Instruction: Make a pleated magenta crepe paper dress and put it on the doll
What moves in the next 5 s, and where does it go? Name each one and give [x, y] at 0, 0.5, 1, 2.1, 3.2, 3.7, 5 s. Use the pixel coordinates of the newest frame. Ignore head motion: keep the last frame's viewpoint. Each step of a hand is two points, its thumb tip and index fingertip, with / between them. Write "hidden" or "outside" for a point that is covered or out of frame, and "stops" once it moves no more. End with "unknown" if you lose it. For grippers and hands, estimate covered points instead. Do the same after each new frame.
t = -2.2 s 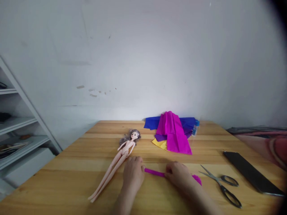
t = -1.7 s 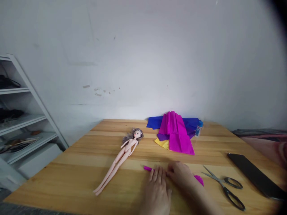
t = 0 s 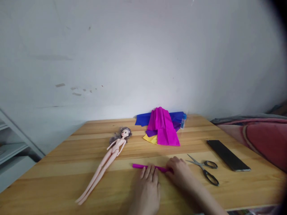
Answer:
pleated magenta crepe paper strip: [161, 169] [163, 170] [163, 170] [157, 166] [157, 167] [158, 166] [141, 163]
left hand: [158, 184]/[158, 170] [159, 181]/[159, 168] [157, 181]/[160, 167] [164, 178]/[161, 165] [160, 178]/[159, 166] [153, 178]/[151, 165] [129, 140]/[129, 140]
right hand: [168, 172]/[167, 173] [177, 173]/[177, 176] [182, 171]/[183, 174] [179, 162]/[182, 163] [164, 176]/[160, 165] [177, 172]/[174, 162] [146, 162]/[144, 160]

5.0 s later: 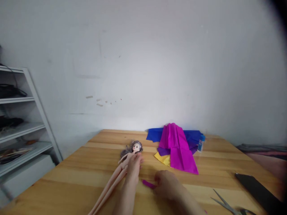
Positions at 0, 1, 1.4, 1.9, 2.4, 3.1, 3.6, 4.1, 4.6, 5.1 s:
pleated magenta crepe paper strip: [152, 186] [166, 170] [165, 171] [166, 172] [165, 172] [164, 171] [164, 172] [165, 168] [164, 165] [163, 170]
left hand: [142, 155]/[141, 155] [166, 169]/[166, 169] [169, 174]/[168, 171] [168, 172]/[166, 170] [166, 168]/[164, 168] [167, 176]/[166, 172] [168, 175]/[169, 174] [167, 175]/[167, 171] [164, 167]/[166, 172] [162, 166]/[167, 173]
right hand: [159, 186]/[157, 183] [172, 156]/[170, 152] [170, 157]/[169, 155] [170, 157]/[171, 159] [168, 161]/[169, 161] [169, 162]/[169, 158] [165, 163]/[164, 160] [166, 162]/[166, 158] [165, 164]/[165, 162] [164, 164]/[167, 168]

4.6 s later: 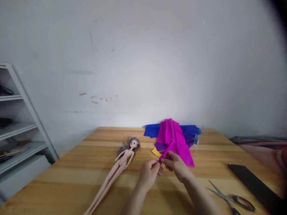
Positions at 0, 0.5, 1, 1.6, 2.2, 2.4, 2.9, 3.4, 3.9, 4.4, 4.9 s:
left hand: [161, 162]/[163, 166] [159, 161]/[164, 167] [160, 163]/[161, 165] [160, 162]/[160, 163] [159, 160]/[159, 163] [159, 159]/[160, 162] [160, 159]/[161, 161] [165, 166]/[165, 167] [167, 171]/[168, 171] [165, 170]/[169, 171] [162, 166]/[168, 170]
right hand: [161, 159]/[162, 157] [161, 159]/[163, 162] [160, 161]/[161, 163] [159, 163]/[159, 163] [159, 160]/[156, 160] [159, 158]/[158, 159] [158, 159]/[158, 162] [160, 157]/[161, 160] [166, 154]/[165, 154] stops

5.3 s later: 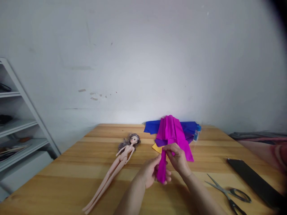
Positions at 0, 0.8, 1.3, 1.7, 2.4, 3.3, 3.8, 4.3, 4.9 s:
pleated magenta crepe paper strip: [163, 160] [163, 162] [162, 160] [162, 161] [160, 160] [162, 167] [161, 167] stops
left hand: [159, 153]/[168, 163] [162, 157]/[166, 164] [162, 157]/[165, 166] [161, 155]/[165, 166] [164, 156]/[162, 159] [162, 155]/[162, 159] [162, 155]/[161, 159] [161, 155]/[160, 159] [162, 159]/[159, 157]
right hand: [167, 150]/[165, 151] [167, 151]/[163, 152] [167, 150]/[164, 152] [167, 150]/[164, 150] [163, 153]/[162, 153] [164, 156]/[161, 156] stops

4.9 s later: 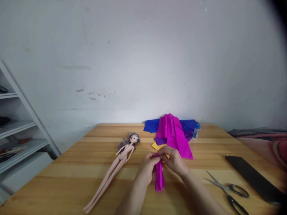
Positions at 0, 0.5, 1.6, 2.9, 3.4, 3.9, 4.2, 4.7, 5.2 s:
pleated magenta crepe paper strip: [159, 167] [159, 169] [160, 166] [155, 157] [153, 157] [154, 159] [155, 163] stops
left hand: [162, 157]/[159, 156] [164, 159]/[160, 158] [158, 154]/[163, 158] [155, 154]/[152, 151] [153, 151]/[150, 149] [154, 152]/[152, 153] [157, 156]/[156, 156] stops
right hand: [164, 155]/[158, 155] [161, 152]/[163, 157] [162, 151]/[164, 155] [158, 159]/[159, 156] [158, 162]/[158, 159] [155, 164]/[156, 164] [157, 156]/[157, 158] [158, 160]/[161, 161] [159, 163]/[161, 160]

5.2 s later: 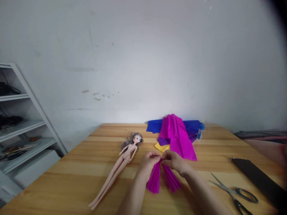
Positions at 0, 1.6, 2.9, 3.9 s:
pleated magenta crepe paper strip: [160, 164] [161, 158] [171, 163] [168, 155]
doll with gray hair: [125, 157] [135, 148] [161, 154] [154, 147]
left hand: [161, 158]/[159, 156] [139, 152]/[135, 147] [165, 152]/[161, 141] [153, 152]/[157, 150]
right hand: [163, 164]/[165, 160] [161, 157]/[163, 155] [170, 151]/[165, 150] [163, 148]/[163, 155]

